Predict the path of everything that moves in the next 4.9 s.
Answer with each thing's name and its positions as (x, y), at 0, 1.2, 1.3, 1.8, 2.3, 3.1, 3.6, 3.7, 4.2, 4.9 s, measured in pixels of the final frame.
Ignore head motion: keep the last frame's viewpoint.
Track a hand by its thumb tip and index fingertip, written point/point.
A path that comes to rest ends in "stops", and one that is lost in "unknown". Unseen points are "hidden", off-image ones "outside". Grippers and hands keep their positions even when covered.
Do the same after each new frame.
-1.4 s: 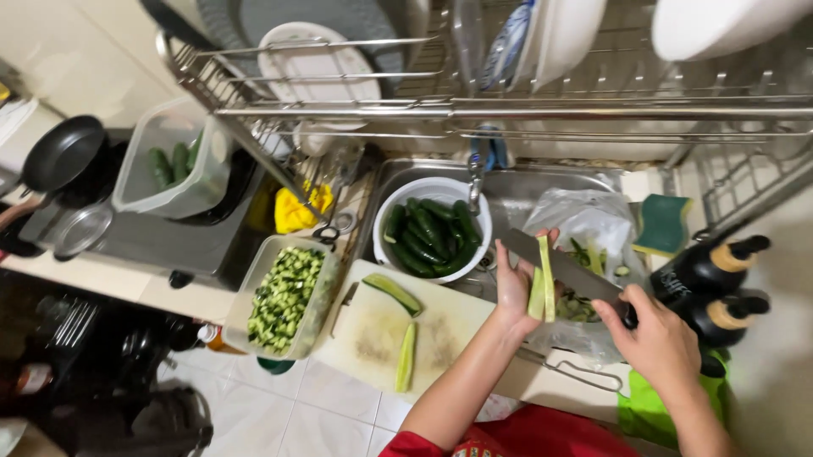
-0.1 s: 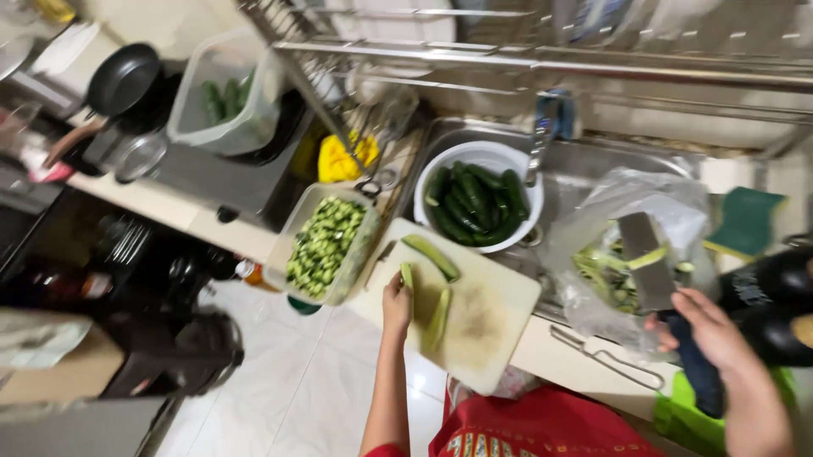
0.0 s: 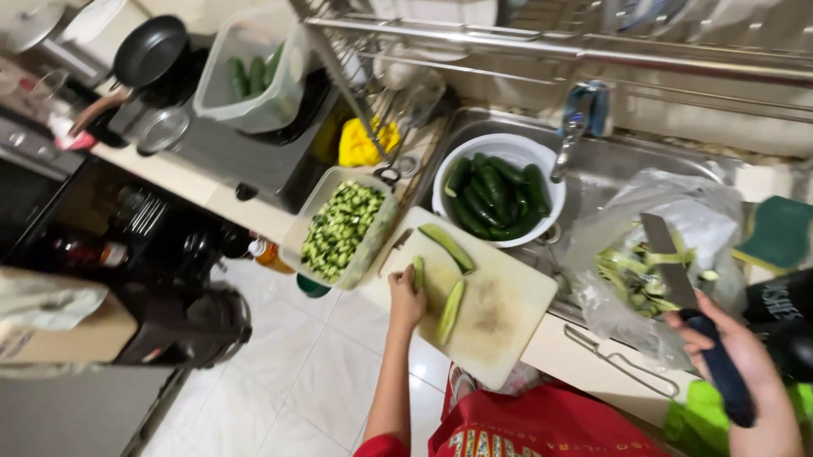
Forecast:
large kitchen knife with dark handle: (680, 289) (696, 322) (705, 319) (661, 305) (615, 319) (609, 319) (618, 313) (647, 304) (617, 285) (615, 322)
pale cucumber spear: (418, 274) (417, 291) stops
tapered cucumber spear: (450, 312) (541, 245) (555, 243) (592, 241) (594, 242) (605, 253) (582, 238) (554, 235) (573, 271) (566, 236)
left hand: (415, 287)/(412, 263) (543, 216)/(555, 210) (557, 214)/(568, 212) (596, 216)/(607, 199) (586, 209)/(606, 194) (608, 218)/(622, 205) (575, 200)/(590, 202) (544, 202)/(548, 196) (592, 252)/(565, 228) (557, 202)/(575, 186)
right hand: (699, 301)/(690, 301) (709, 320)/(702, 316) (708, 321)/(677, 305) (684, 353)/(702, 331) (640, 358)/(678, 343) (634, 352)/(668, 337) (648, 350)/(667, 336) (644, 348)/(671, 335) (611, 335)/(622, 328) (646, 360)/(676, 348)

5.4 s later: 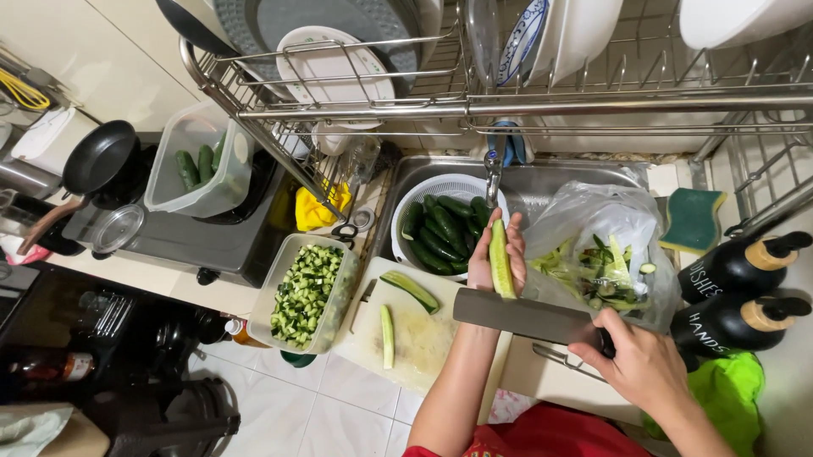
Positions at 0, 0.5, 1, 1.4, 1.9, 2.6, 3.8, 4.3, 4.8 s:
large kitchen knife with dark handle: (544, 321) (541, 318) (540, 325) (540, 321) (541, 318) (549, 312) (615, 268) (625, 264) (490, 368)
tapered cucumber spear: (500, 259) (506, 266) (497, 267) (501, 274) (497, 272) (503, 274) (527, 281) (460, 304) (461, 299)
left hand: (490, 227)/(497, 210) (495, 231)/(502, 221) (480, 231)/(487, 222) (485, 238)/(489, 231) (483, 236)/(486, 231) (486, 238)/(491, 231) (526, 246)/(541, 238) (448, 271)/(468, 248) (446, 268)/(457, 239)
right hand: (575, 349)/(605, 332) (570, 347)/(600, 327) (573, 351)/(600, 333) (566, 346)/(596, 330) (570, 345)/(598, 328) (574, 340)/(607, 325) (625, 297)/(664, 298) (635, 304)/(674, 299) (527, 391)/(543, 361)

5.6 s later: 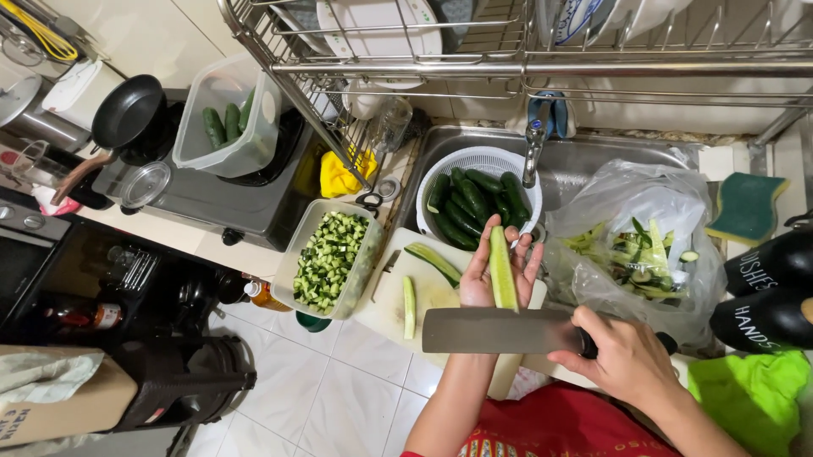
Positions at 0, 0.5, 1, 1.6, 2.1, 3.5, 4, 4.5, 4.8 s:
large kitchen knife with dark handle: (518, 331) (524, 311) (524, 308) (529, 294) (569, 272) (615, 251) (465, 273) (450, 269) (444, 269)
tapered cucumber spear: (502, 269) (514, 268) (516, 274) (528, 281) (557, 294) (415, 283) stops
long cucumber piece: (434, 263) (434, 263) (434, 263) (434, 263) (434, 263) (446, 261) (455, 276) (449, 280) (446, 280)
left hand: (489, 237)/(497, 219) (502, 241)/(511, 228) (496, 247)/(513, 230) (502, 247)/(524, 232) (543, 245)/(557, 234) (452, 266)/(411, 246) (465, 286)/(431, 269) (462, 287)/(428, 266) (458, 289)/(427, 268)
right hand: (553, 356)/(579, 332) (558, 340)/(593, 320) (555, 335)/(589, 318) (556, 322)/(591, 309) (593, 308)/(626, 297) (630, 292)/(621, 306) (500, 317)/(483, 289) (487, 313)/(470, 285) (478, 303)/(459, 283)

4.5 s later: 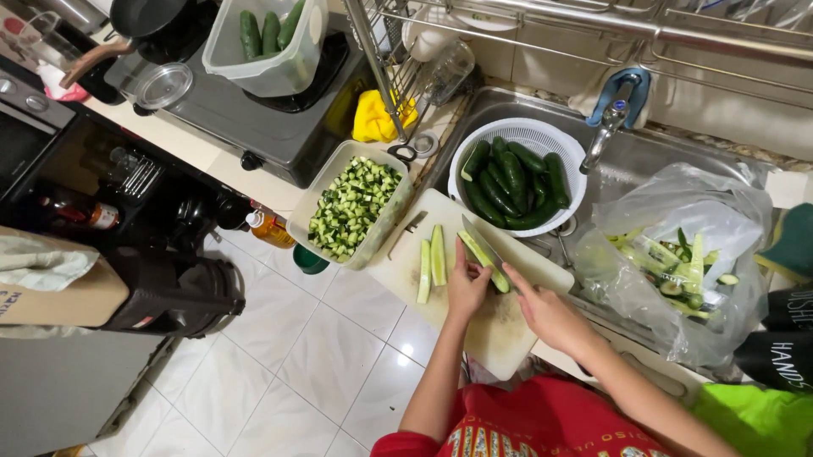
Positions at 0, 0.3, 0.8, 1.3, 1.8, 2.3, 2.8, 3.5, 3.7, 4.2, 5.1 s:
large kitchen knife with dark handle: (489, 249) (484, 248) (490, 260) (498, 265) (497, 284) (517, 308) (538, 335) (554, 317) (549, 315) (548, 305) (573, 292)
long cucumber piece: (483, 260) (480, 260) (482, 262) (482, 259) (477, 256) (480, 257) (532, 246) (548, 235) (548, 235) (537, 237) (570, 241)
left hand: (490, 269)/(458, 240) (485, 270)/(456, 241) (484, 270)/(456, 243) (486, 268)/(457, 237) (482, 271)/(459, 238) (484, 255)/(450, 228) (523, 227)/(529, 192) (533, 214)/(525, 172) (533, 214)/(522, 171) (511, 196)/(516, 173) (516, 208)/(553, 181)
right hand: (520, 303)/(506, 270) (514, 291)/(495, 265) (525, 308)/(506, 281) (538, 338)/(517, 289) (535, 359)/(509, 312) (547, 371)/(534, 328) (569, 375)/(589, 326) (587, 353)/(611, 311) (582, 349)/(605, 308) (583, 343)/(603, 301) (612, 332)/(629, 296)

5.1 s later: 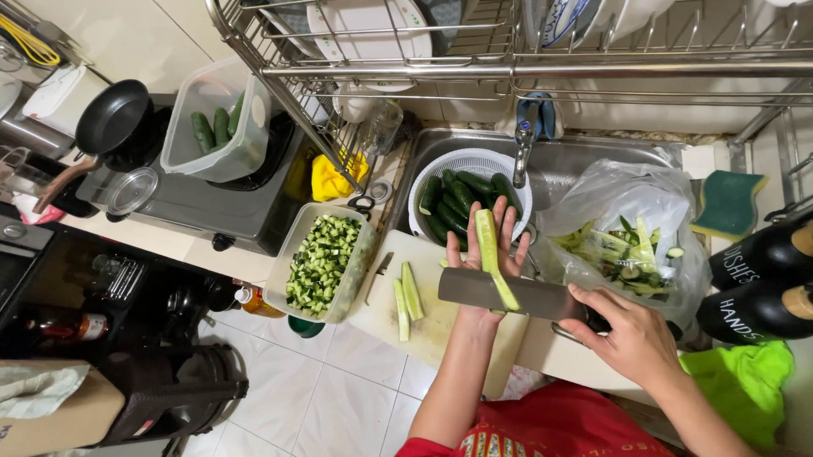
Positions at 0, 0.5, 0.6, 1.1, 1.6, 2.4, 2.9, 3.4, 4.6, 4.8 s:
large kitchen knife with dark handle: (523, 297) (555, 268) (567, 260) (627, 236) (638, 234) (676, 237) (602, 245) (629, 243) (510, 335) (507, 334)
long cucumber piece: (489, 254) (531, 260) (546, 260) (620, 235) (626, 243) (444, 275) (433, 297) stops
curved cucumber spear: (445, 264) (445, 264) (445, 264) (445, 264) (445, 264) (445, 264) (465, 291) (464, 305) stops
left hand: (453, 233)/(478, 203) (492, 227)/(515, 203) (505, 222)/(530, 204) (591, 227)/(600, 192) (600, 242)/(592, 202) (438, 289)/(422, 262) (486, 287)/(446, 261) (471, 290)/(478, 267) (442, 236)/(435, 211) (443, 242)/(434, 215)
right hand: (566, 326)/(572, 289) (589, 303)/(600, 272) (598, 295)/(612, 268) (653, 276)/(667, 258) (663, 270)/(672, 264) (684, 301)/(690, 273) (618, 308)/(634, 285) (643, 310)/(658, 286) (560, 365)/(564, 326) (553, 362)/(559, 325)

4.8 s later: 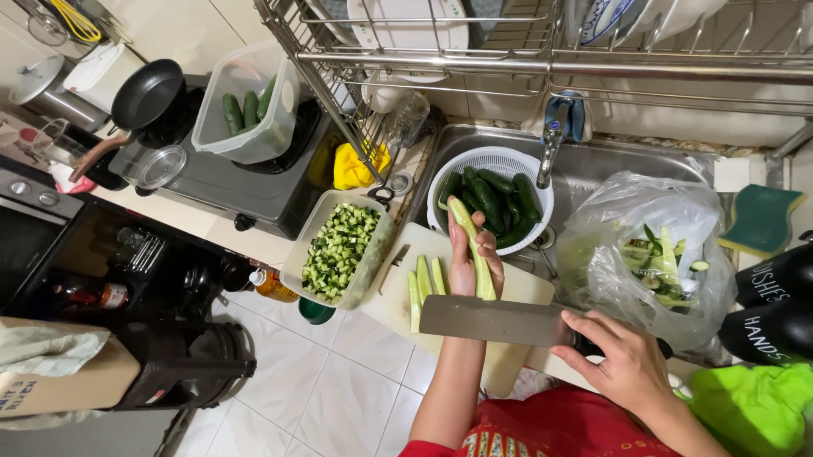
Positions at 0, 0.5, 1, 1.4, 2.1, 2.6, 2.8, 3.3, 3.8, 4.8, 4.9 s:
large kitchen knife with dark handle: (512, 322) (508, 314) (505, 314) (506, 317) (514, 302) (535, 298) (549, 290) (589, 272) (628, 280) (659, 258) (662, 256)
curved cucumber spear: (474, 246) (493, 258) (478, 253) (477, 259) (488, 261) (506, 259) (521, 264) (567, 261) (602, 252) (631, 261) (635, 259)
left hand: (456, 229)/(449, 202) (481, 239)/(477, 216) (458, 225)/(470, 205) (457, 224)/(466, 207) (471, 226)/(475, 206) (478, 226)/(500, 210) (488, 229)/(513, 214) (528, 219)/(560, 207) (546, 204)/(593, 191) (567, 205)/(643, 210) (596, 205)/(633, 230)
right hand: (555, 353)/(565, 318) (550, 344)/(560, 312) (548, 342)/(558, 310) (547, 341)/(558, 310) (555, 332)/(567, 302) (580, 328)/(593, 303) (591, 325)/(605, 299) (629, 314)/(646, 292) (672, 332)/(685, 311) (684, 302)/(702, 297) (685, 301)/(705, 296)

